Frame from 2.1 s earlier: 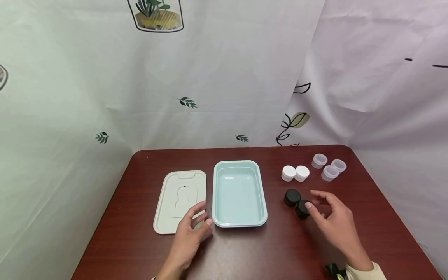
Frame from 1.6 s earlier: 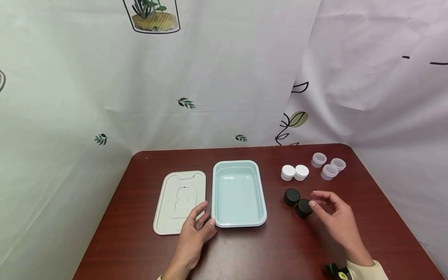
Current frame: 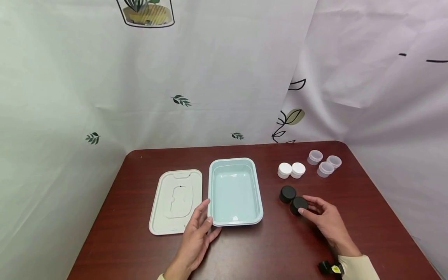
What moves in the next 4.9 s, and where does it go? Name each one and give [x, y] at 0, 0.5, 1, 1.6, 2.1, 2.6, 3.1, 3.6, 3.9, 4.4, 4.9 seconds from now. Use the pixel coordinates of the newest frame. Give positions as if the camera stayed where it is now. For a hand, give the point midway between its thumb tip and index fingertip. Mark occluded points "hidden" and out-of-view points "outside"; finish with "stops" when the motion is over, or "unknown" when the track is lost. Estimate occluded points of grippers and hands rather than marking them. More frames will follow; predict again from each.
small black jar: [300, 205] [304, 203] [301, 186] [265, 171] [237, 170] [226, 172] [223, 174] [222, 176] stops
right hand: [300, 204] [306, 201] [303, 185] [264, 170] [235, 169] [223, 172] [221, 173] [219, 177] [220, 176] [221, 176] [231, 166]

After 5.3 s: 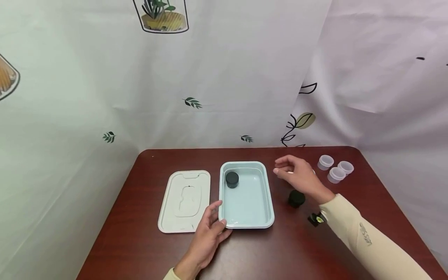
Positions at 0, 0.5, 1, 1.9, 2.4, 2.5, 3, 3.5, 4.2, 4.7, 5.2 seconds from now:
small black jar: [297, 199] [297, 199] [296, 198] [292, 187] [271, 174] [265, 173] [248, 174] [239, 182] [231, 189] stops
right hand: [272, 168] [295, 183] [298, 197] [293, 186] [271, 172] [265, 172] [247, 174] [237, 181] [230, 189] stops

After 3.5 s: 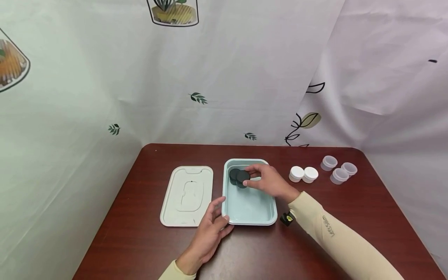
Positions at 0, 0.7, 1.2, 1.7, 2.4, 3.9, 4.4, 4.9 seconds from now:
small black jar: [243, 179] [235, 186] [235, 187] [236, 187] stops
right hand: [241, 179] [233, 186] [233, 187] [235, 188] [240, 184] [316, 174] [312, 174] [311, 175]

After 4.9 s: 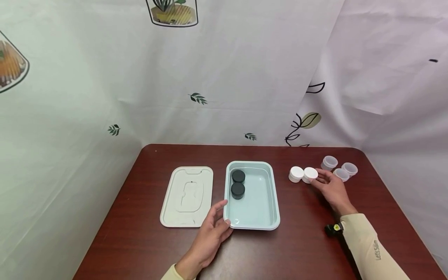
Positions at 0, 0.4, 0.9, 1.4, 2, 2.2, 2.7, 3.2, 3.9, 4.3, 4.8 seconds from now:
small white jar: [310, 175] [313, 173] [314, 165] [295, 165] [262, 179] [255, 182] [246, 191] [238, 200] stops
right hand: [311, 175] [316, 172] [317, 164] [298, 164] [262, 180] [254, 183] [245, 193] [238, 201] [235, 204] [237, 204] [237, 201]

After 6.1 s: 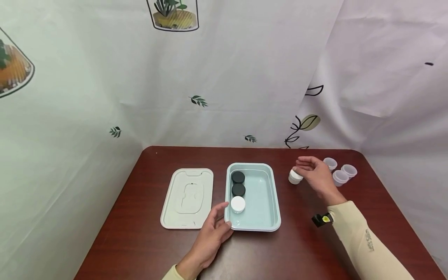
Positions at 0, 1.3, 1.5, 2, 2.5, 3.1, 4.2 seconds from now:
small white jar: [295, 177] [296, 177] [296, 176] [294, 171] [282, 168] [261, 186] [244, 213]
right hand: [295, 164] [295, 175] [295, 174] [293, 168] [282, 166] [258, 188] [241, 218]

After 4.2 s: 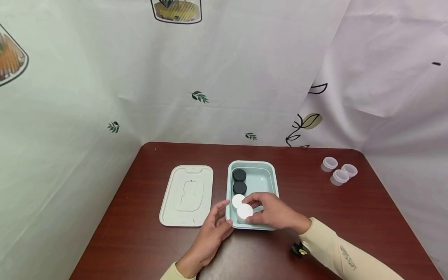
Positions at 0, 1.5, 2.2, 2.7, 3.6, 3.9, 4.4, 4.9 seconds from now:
right hand: [242, 217] [240, 221] [249, 202] [281, 174] [357, 165] [359, 168] [350, 170] [351, 168]

